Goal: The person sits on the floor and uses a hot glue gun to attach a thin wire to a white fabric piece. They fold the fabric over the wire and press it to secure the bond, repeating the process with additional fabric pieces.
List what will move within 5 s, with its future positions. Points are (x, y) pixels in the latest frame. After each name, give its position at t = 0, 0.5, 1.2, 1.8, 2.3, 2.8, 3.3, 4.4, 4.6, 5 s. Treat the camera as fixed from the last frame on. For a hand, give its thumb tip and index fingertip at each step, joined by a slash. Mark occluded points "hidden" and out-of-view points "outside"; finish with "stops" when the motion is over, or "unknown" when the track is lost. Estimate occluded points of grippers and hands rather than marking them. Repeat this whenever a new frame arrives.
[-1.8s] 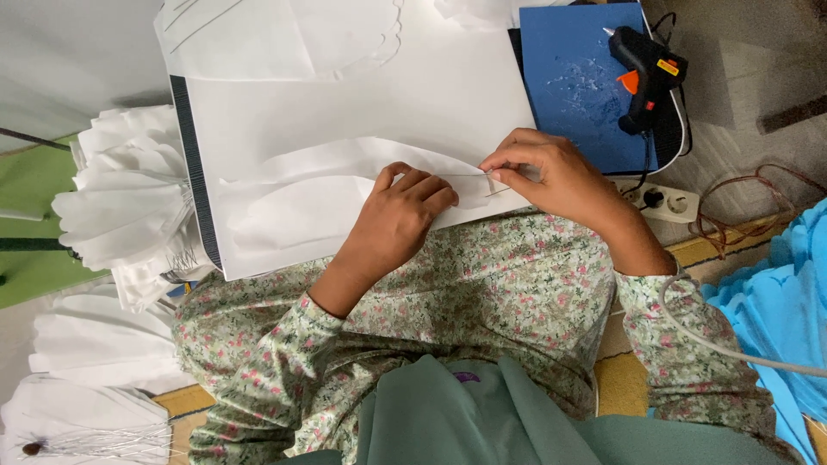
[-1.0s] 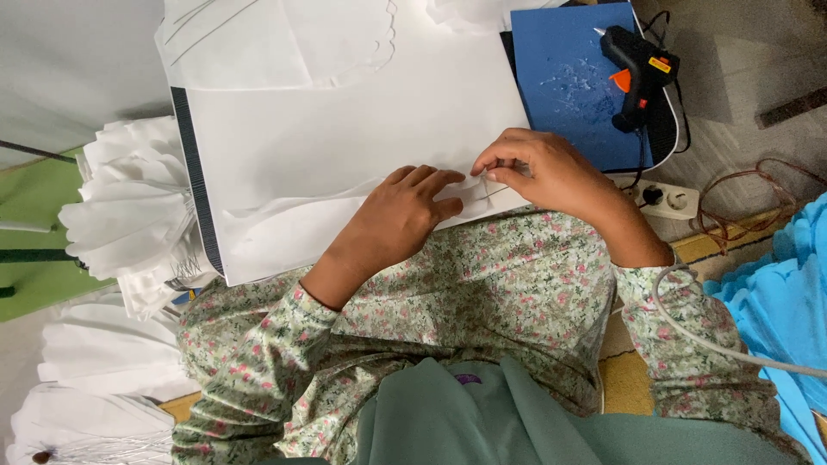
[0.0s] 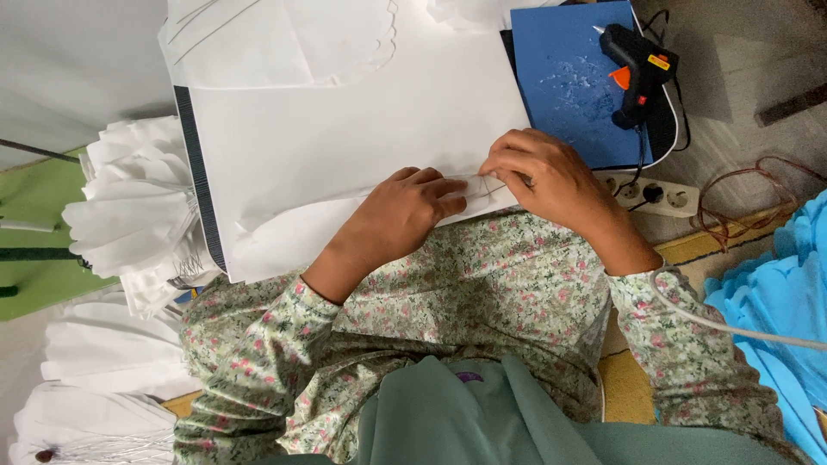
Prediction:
white fabric petal with wires: (339, 222) (342, 222) (345, 212) (341, 206) (343, 238) (350, 246) (367, 259) (405, 260) (408, 261) (410, 253)
left hand: (437, 202)/(466, 204) (440, 203)/(461, 201) (447, 210)/(456, 199) (430, 183)/(436, 162) (421, 186)/(421, 187) (417, 199)/(420, 198) (418, 203)/(420, 200) (436, 204)/(443, 200) (441, 205)/(447, 201) (437, 198)/(441, 198)
right hand: (495, 169)/(490, 175) (500, 168)/(483, 177) (477, 176)/(479, 173) (493, 174)/(483, 160) (462, 184)/(460, 169) (460, 188)/(471, 192) (459, 191)/(469, 191) (474, 196)/(490, 197) (477, 193)/(489, 196) (495, 182)/(510, 188)

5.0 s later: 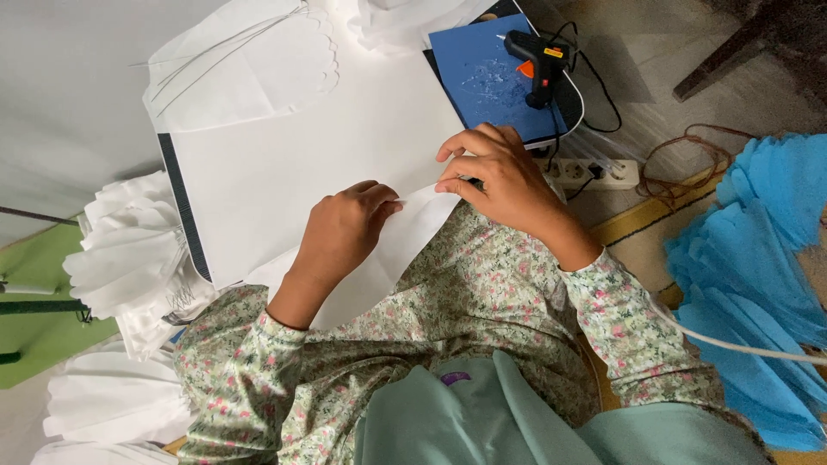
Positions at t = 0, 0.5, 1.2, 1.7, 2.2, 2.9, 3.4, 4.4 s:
white fabric petal with wires: (372, 258) (386, 257) (395, 260) (392, 269) (401, 272) (331, 165) (344, 138) (332, 187)
bunch of translucent glue sticks: (605, 142) (605, 142) (605, 142) (605, 142) (605, 142) (605, 142) (612, 154) (575, 153)
left hand: (390, 206)/(394, 205) (398, 206)/(402, 203) (403, 210)/(401, 206) (402, 216)/(404, 213) (406, 220)/(406, 215) (351, 94)/(348, 81) (344, 85)/(348, 71) (353, 123)/(355, 127)
right hand: (438, 185)/(452, 188) (445, 186)/(456, 190) (459, 175)/(465, 181) (464, 188)/(472, 191) (481, 178)/(486, 182) (651, 125)/(653, 123) (643, 189)/(639, 192) (760, 158)/(789, 153)

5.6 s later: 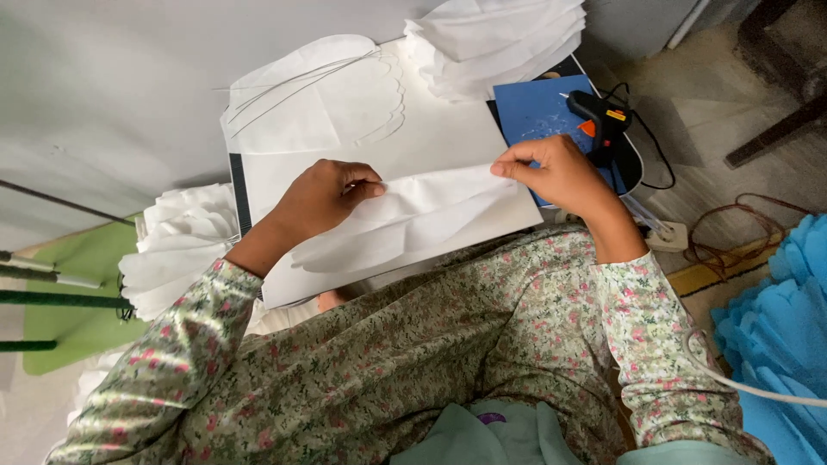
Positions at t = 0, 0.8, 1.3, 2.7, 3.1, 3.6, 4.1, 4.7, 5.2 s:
white fabric petal with wires: (403, 217) (401, 227) (395, 221) (416, 256) (416, 257) (411, 251) (418, 240) (408, 239) (389, 249)
left hand: (375, 192)/(381, 193) (392, 212)/(393, 194) (380, 183)/(378, 186) (437, 219)/(438, 212) (437, 219)/(441, 203) (436, 210)/(441, 200) (436, 198)/(439, 194) (421, 196)/(423, 189) (407, 203)/(406, 191)
right hand: (499, 166)/(496, 173) (455, 213)/(462, 188) (489, 171)/(485, 176) (527, 186)/(524, 179) (524, 192)/(527, 194) (708, 180)/(700, 184) (766, 186)/(766, 193) (558, 143)/(576, 111) (477, 149)/(473, 136)

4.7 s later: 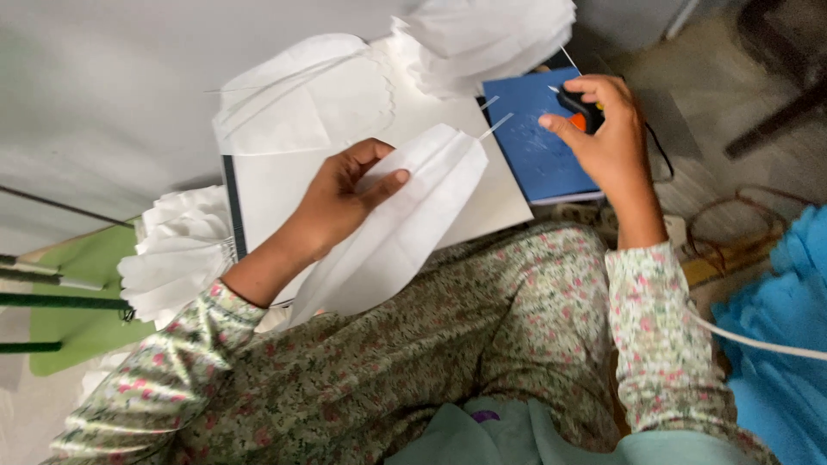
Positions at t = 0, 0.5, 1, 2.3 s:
white fabric petal with wires: (394, 222) (374, 231) (364, 221) (427, 208)
left hand: (406, 178)/(408, 173) (390, 185)/(390, 173) (366, 178)/(368, 169) (398, 196)/(396, 173)
right hand: (545, 127)/(563, 95) (457, 129)/(455, 118) (439, 175)/(446, 110) (452, 160)/(456, 130)

